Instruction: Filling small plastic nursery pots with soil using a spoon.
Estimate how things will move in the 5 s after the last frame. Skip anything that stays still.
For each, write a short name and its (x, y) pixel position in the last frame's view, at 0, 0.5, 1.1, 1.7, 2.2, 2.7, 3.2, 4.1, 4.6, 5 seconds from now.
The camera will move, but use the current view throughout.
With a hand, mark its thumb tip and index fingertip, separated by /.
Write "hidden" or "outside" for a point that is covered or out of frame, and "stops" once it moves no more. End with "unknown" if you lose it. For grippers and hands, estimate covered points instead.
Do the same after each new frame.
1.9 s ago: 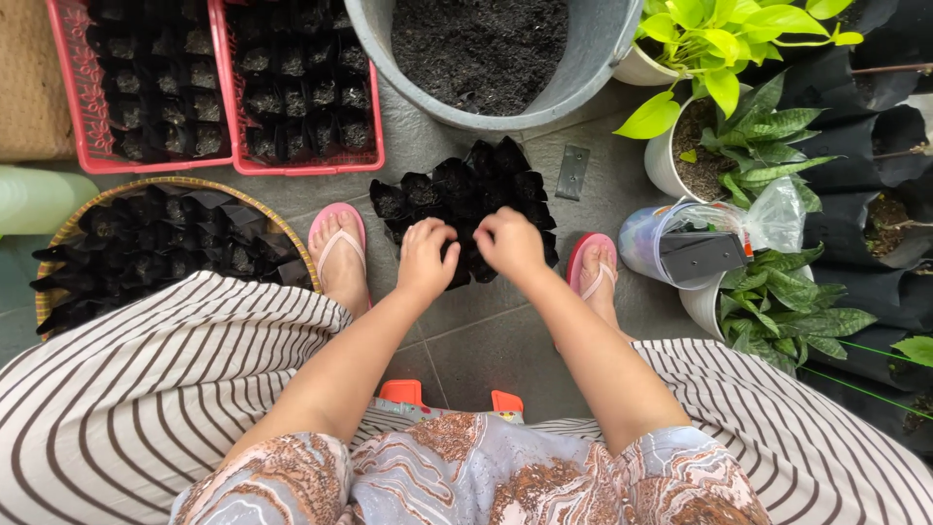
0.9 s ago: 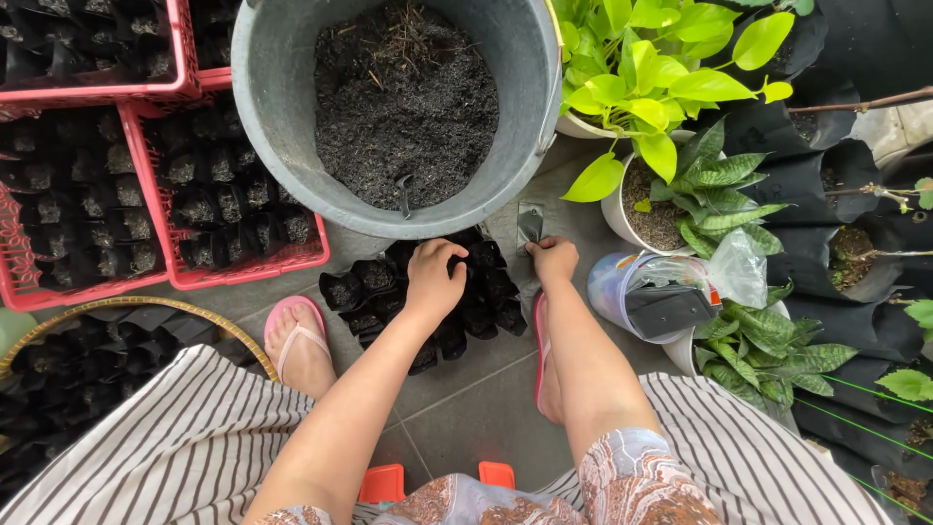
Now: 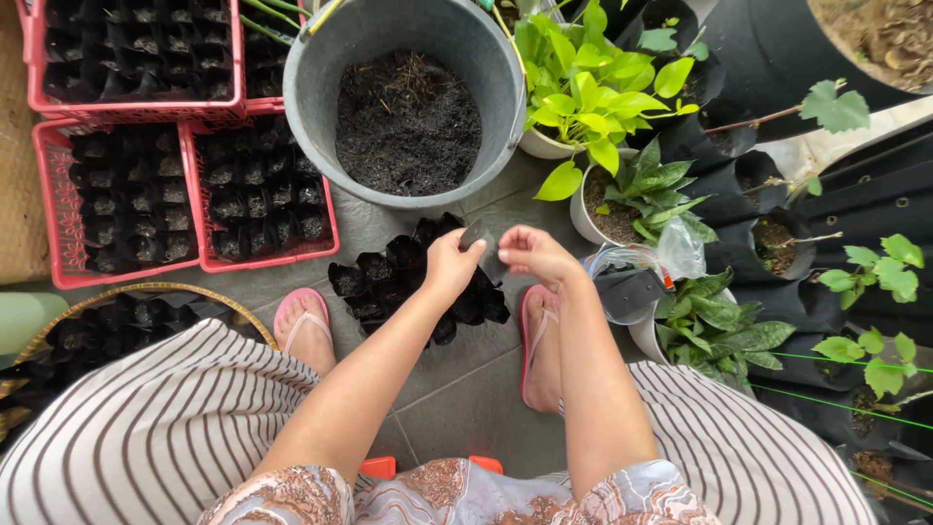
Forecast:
small black plastic nursery bag: (484, 249) (513, 207) (503, 208) (507, 216) (498, 233) (503, 225) (502, 238) (507, 221) (493, 227) (493, 232)
left hand: (481, 243)/(475, 236) (480, 198)/(493, 188) (491, 216)/(491, 201) (505, 226)/(503, 205) (499, 218)/(499, 220) (497, 217)/(495, 226) (497, 224)/(488, 218) (481, 225)/(478, 228) (483, 239)/(488, 215) (477, 237)/(500, 215)
right hand: (498, 256)/(501, 243) (511, 199)/(524, 189) (494, 219)/(490, 220) (511, 212)/(506, 218) (522, 221)/(515, 228) (510, 227)/(521, 224) (507, 223)/(507, 235) (531, 217)/(528, 215) (500, 240)/(501, 225) (503, 237)/(500, 222)

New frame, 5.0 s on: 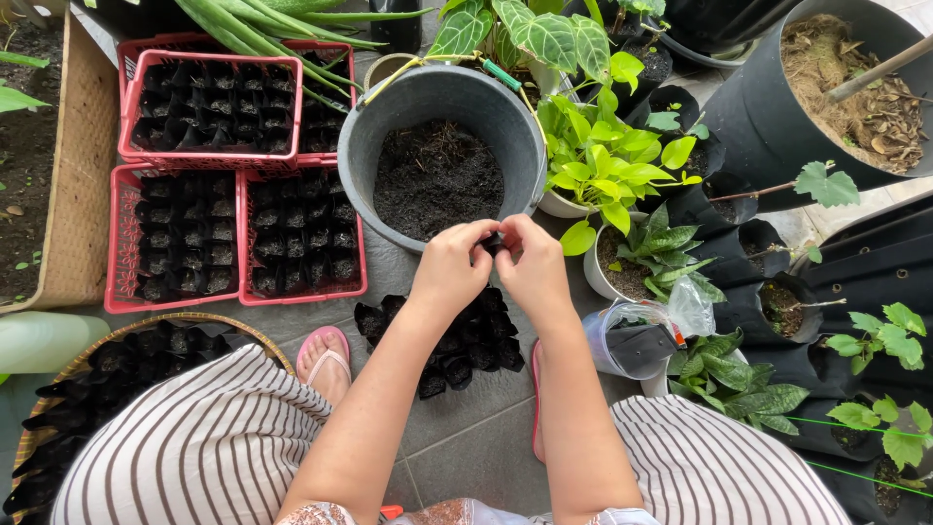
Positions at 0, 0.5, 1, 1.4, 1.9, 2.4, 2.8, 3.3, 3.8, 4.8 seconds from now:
left hand: (478, 249)/(500, 228) (467, 256)/(481, 235) (473, 254)/(481, 243) (478, 258)/(484, 243) (473, 253)/(487, 242) (471, 259)/(475, 249) stops
right hand: (502, 251)/(499, 236) (515, 252)/(511, 249) (498, 260)/(496, 244) (509, 255)/(505, 249) (502, 258)/(492, 248) (506, 266)/(497, 256) (498, 260)/(493, 252) (500, 256)/(491, 248) (495, 263)/(496, 252) (489, 262)/(493, 228)

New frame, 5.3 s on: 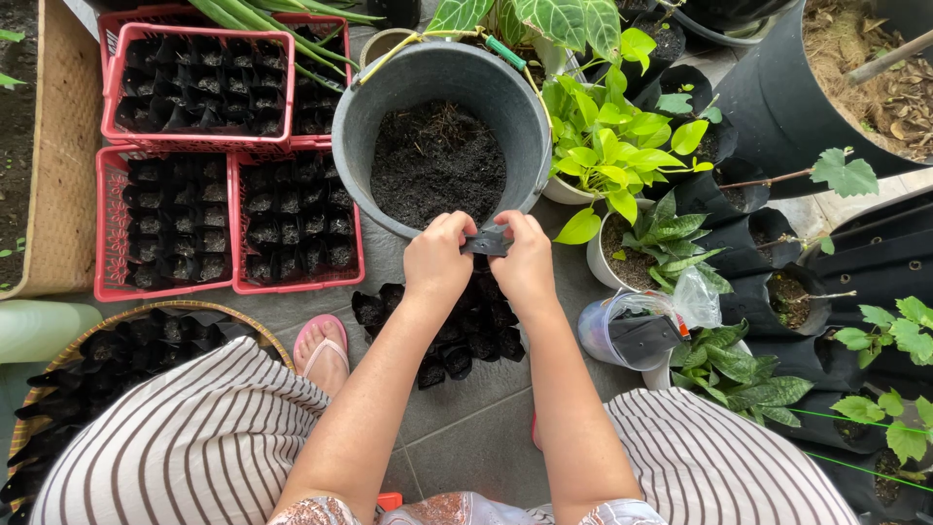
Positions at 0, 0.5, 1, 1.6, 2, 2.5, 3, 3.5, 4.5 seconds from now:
small black plastic nursery bag: (487, 239) (483, 234) (509, 227) (517, 254) (497, 234) (487, 223) (504, 238) (503, 228) hidden
left hand: (459, 254)/(468, 238) (452, 237)/(461, 234) (520, 261)/(497, 243) (486, 222)/(495, 215) (456, 206)/(455, 196) (436, 199)/(439, 192) (469, 213)/(472, 208) (466, 206)/(468, 190) (479, 287)/(475, 284)
right hand: (498, 254)/(497, 222) (505, 247)/(495, 225) (528, 229)/(528, 214) (514, 233)/(535, 232) (536, 219)/(538, 228) (511, 241)/(515, 256) (528, 313)/(494, 253) (511, 262)/(510, 259) (498, 294)/(503, 293)

